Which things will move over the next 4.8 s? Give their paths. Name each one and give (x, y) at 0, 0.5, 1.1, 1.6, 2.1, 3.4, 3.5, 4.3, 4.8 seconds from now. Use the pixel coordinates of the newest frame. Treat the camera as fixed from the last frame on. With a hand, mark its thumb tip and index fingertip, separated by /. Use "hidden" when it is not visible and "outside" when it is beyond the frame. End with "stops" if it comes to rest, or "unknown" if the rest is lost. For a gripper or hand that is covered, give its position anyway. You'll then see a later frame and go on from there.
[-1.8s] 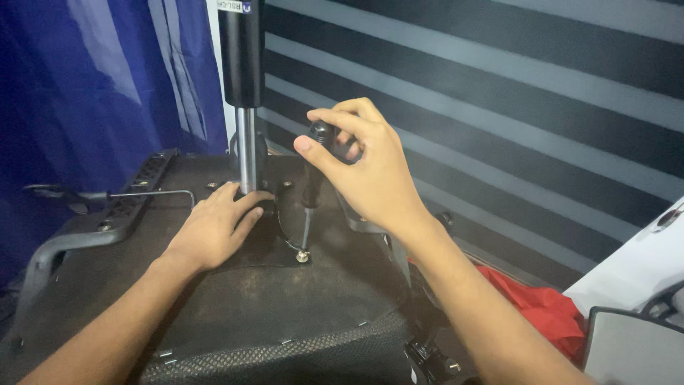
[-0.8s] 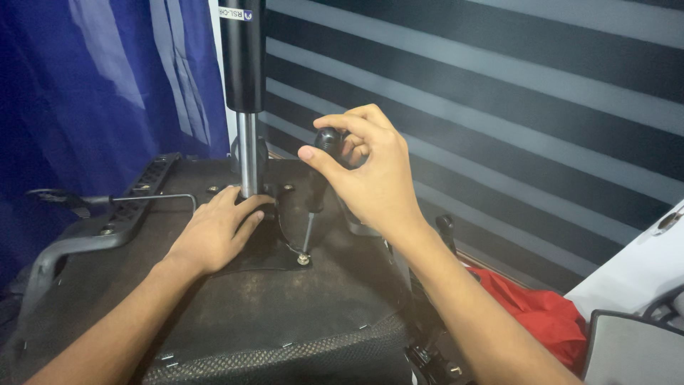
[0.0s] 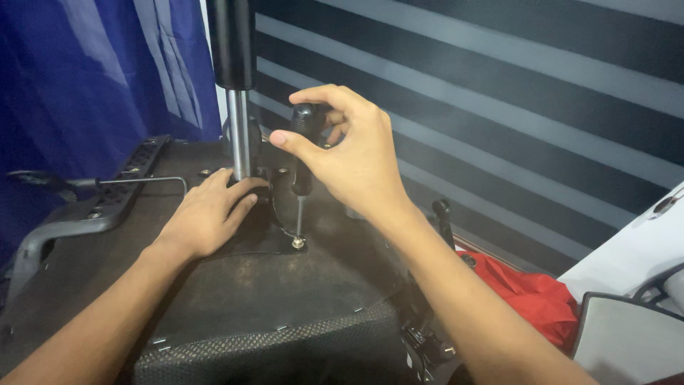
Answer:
black-handled screwdriver: (303, 171) (290, 172) (290, 176) (295, 173) (299, 173) stops
right hand: (275, 139)/(293, 102) (277, 128)/(271, 96) (260, 132)/(265, 103) (281, 124)/(274, 98) (285, 131)/(284, 101) (278, 127)/(281, 94) (272, 132)/(286, 100) (273, 131)/(284, 99) (295, 134)/(295, 85)

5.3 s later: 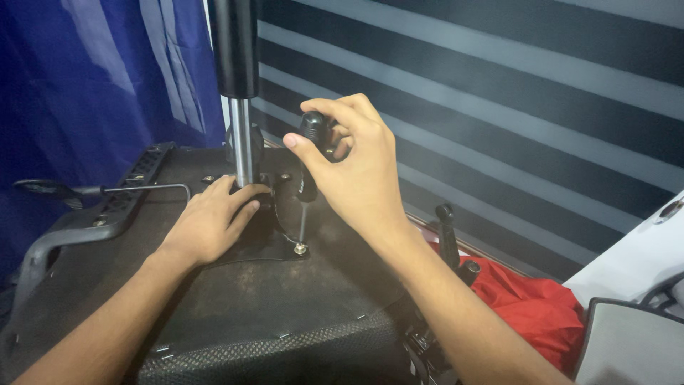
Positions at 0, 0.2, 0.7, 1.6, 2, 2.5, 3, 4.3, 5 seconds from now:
black-handled screwdriver: (309, 180) (309, 177) (310, 176) (347, 155) (330, 224) (325, 229) (321, 230) (318, 224) (337, 217)
left hand: (255, 204)/(264, 188) (255, 204)/(264, 188) (254, 205)/(263, 188) (253, 204)/(259, 173) (308, 254)/(309, 229) (302, 251)/(303, 243) (308, 253)/(302, 241) (312, 247)/(305, 240) (308, 247)/(296, 248)
right hand: (290, 138)/(301, 107) (302, 138)/(303, 101) (290, 139)/(303, 107) (354, 147)/(400, 132) (335, 228)/(347, 222) (330, 238)/(349, 233) (327, 241)/(329, 225) (324, 235)/(329, 219) (338, 233)/(344, 210)

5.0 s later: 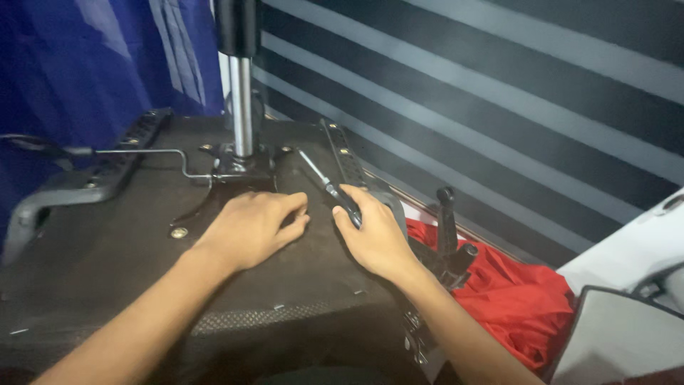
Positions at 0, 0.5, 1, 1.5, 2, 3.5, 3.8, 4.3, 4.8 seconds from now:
black-handled screwdriver: (336, 191) (297, 154) (272, 152) (282, 159) (280, 160) (291, 165) stops
left hand: (305, 221)/(292, 221) (306, 223)/(305, 215) (305, 223)/(305, 215) (305, 224)/(301, 216) (306, 223)/(295, 221) (308, 226)/(304, 220) (311, 225)/(302, 218) (304, 230)/(289, 221) (296, 230)/(291, 218)
right hand: (336, 208)/(344, 184) (302, 178)/(308, 162) (284, 175)/(287, 158) (300, 184)/(298, 166) (298, 185)/(295, 157) (302, 184)/(299, 165) stops

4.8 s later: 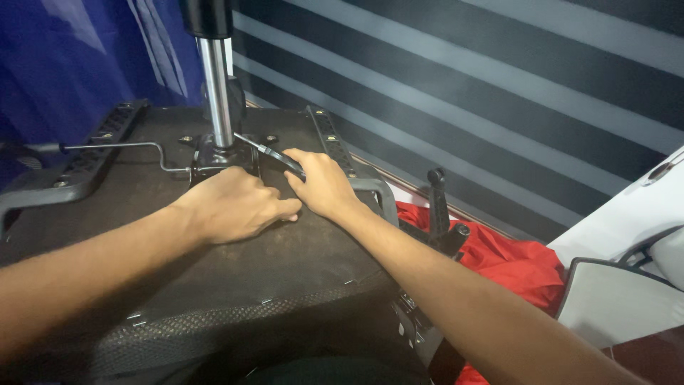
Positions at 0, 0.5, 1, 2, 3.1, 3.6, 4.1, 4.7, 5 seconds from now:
left hand: (283, 220)/(277, 209) (293, 214)/(271, 209) (297, 214)/(260, 220) (291, 210)/(269, 208) (284, 216)/(270, 212) (296, 215)/(263, 219) (300, 201)/(267, 214) (292, 213)/(266, 216) (297, 203)/(267, 220)

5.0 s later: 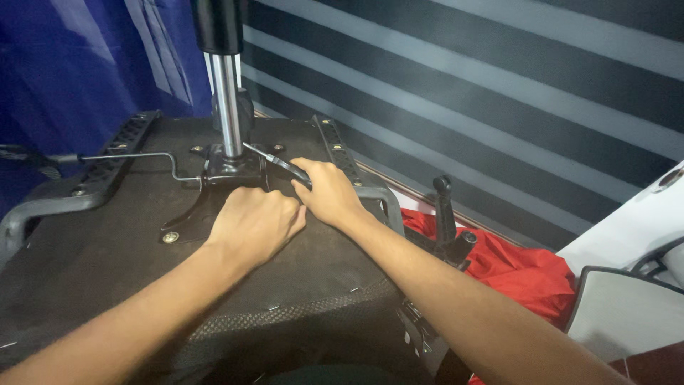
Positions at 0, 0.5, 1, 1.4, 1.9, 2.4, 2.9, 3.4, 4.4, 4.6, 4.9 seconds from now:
black-handled screwdriver: (280, 163) (281, 162) (282, 163) (282, 161) (282, 162) (283, 163) (283, 162) (299, 158) (302, 157) (300, 159) (304, 163)
left hand: (304, 211)/(274, 227) (297, 219)/(282, 215) (303, 214)/(283, 220) (308, 212)/(275, 228) (295, 222)/(290, 214) (301, 216)/(282, 212) (283, 184)/(270, 196) (250, 183)/(264, 189) (259, 191)/(258, 210) (211, 165)/(208, 205) (142, 190)/(161, 202)
right hand: (294, 182)/(291, 164) (296, 182)/(292, 164) (296, 183)/(292, 164) (296, 182)/(294, 161) (297, 183)/(293, 164) (298, 183)/(293, 166) (297, 182)/(293, 165) (310, 178)/(317, 164) (308, 177)/(318, 163) (306, 178)/(315, 166) (310, 181)/(315, 172)

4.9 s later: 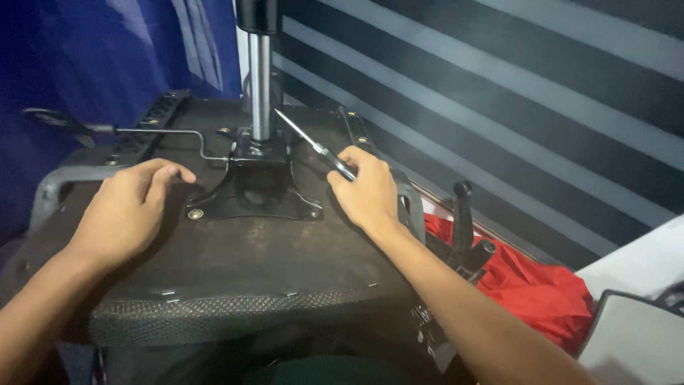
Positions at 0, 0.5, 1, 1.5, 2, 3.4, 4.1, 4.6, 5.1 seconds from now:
black-handled screwdriver: (328, 155) (319, 145) (279, 121) (224, 120) (222, 126) (215, 129) (222, 131) (215, 132) (189, 125)
left hand: (169, 169)/(186, 182) (163, 184)/(178, 183) (186, 206)/(189, 196) (189, 209)/(193, 212) (194, 210)/(195, 210) (191, 220)/(195, 211) (201, 225)/(196, 209) (204, 225)/(195, 209) (200, 217)/(187, 206)
right hand: (333, 175)/(339, 165) (332, 169)/(342, 151) (288, 133)/(304, 115) (220, 94)/(234, 69) (217, 98)/(226, 75) (200, 107)/(225, 35) (210, 108)/(241, 42) (199, 113)/(223, 38) (151, 68)/(171, 38)

